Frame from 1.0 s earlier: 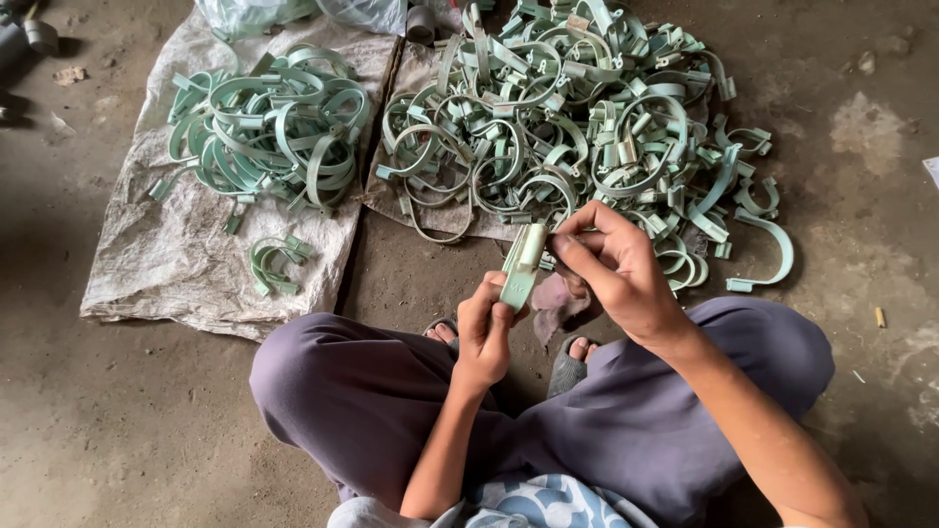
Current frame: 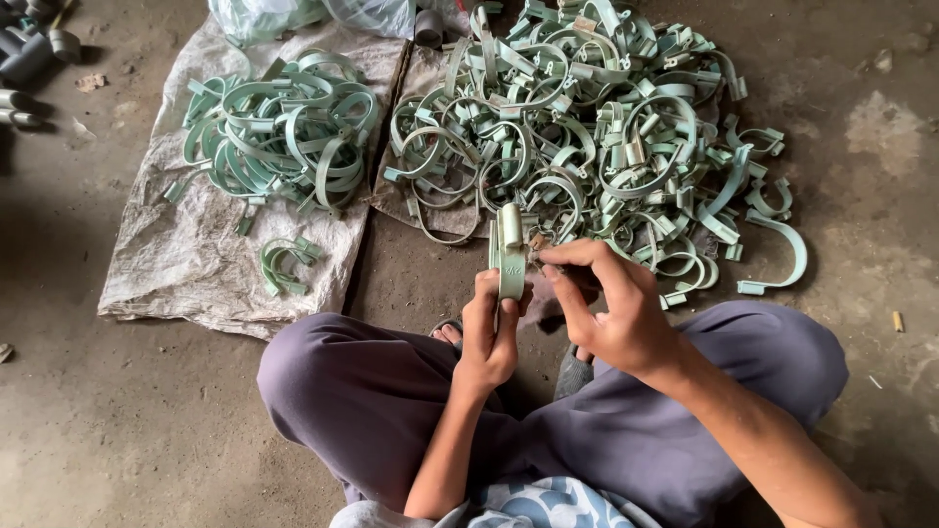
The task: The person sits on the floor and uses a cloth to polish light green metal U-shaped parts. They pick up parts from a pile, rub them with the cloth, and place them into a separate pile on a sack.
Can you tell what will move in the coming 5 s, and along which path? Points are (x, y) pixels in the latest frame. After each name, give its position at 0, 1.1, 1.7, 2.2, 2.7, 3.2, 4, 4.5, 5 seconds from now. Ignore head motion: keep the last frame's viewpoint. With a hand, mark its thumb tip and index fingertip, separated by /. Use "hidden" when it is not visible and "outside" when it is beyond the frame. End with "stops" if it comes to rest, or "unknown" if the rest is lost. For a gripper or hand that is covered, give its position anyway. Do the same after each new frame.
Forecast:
light green U-shaped clamp: (509, 260) (498, 286) (561, 183) (566, 248) (588, 263) (602, 224) (546, 214) (536, 222) (542, 224)
brownish-pink polishing cloth: (549, 298) (609, 358) (594, 235) (645, 264) (613, 253) (641, 221) (559, 283) (538, 278) (545, 282)
left hand: (507, 299)/(527, 296) (510, 311)/(516, 309) (549, 192)/(552, 207) (561, 308)/(552, 307) (574, 310)/(573, 304) (589, 272)/(589, 280) (526, 259)/(532, 267) (516, 266)/(522, 266) (523, 267)/(524, 274)
right hand: (551, 272)/(547, 255) (591, 263)/(589, 259) (630, 85)/(633, 83) (613, 213)/(612, 208) (619, 173)/(635, 123) (634, 179)/(629, 190) (534, 225)/(540, 226) (536, 247)/(522, 231) (549, 257)/(529, 238)

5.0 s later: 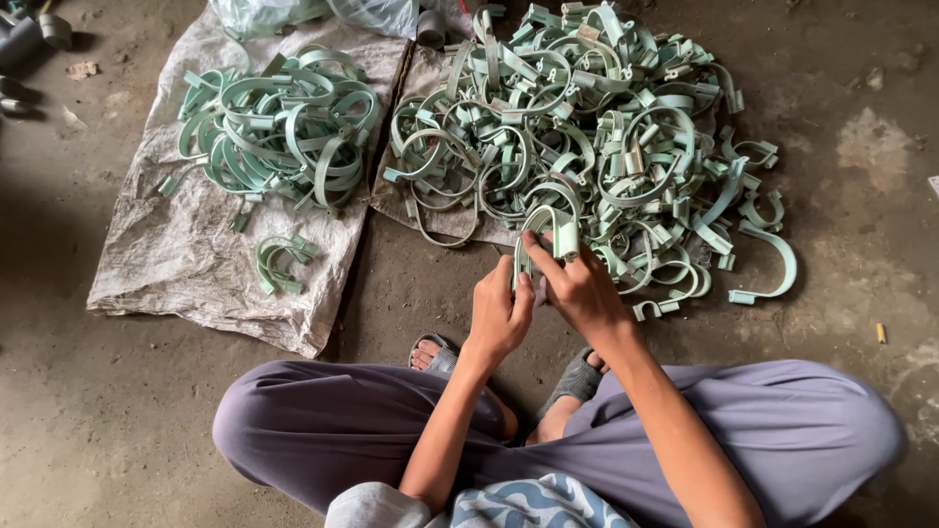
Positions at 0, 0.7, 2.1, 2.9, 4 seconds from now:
light green U-shaped clamp: (541, 232) (538, 240) (510, 264) (506, 253) (350, 277)
brownish-pink polishing cloth: (543, 289) (543, 302) hidden (545, 294) (500, 216)
left hand: (523, 276)/(523, 281) (527, 280)/(525, 288) (508, 289)/(500, 329) (483, 290)/(500, 278) (314, 289)/(297, 245)
right hand: (548, 265)/(528, 245) (551, 265)/(534, 234) (523, 267)/(514, 238) (524, 253)/(513, 239) (534, 216)/(493, 170)

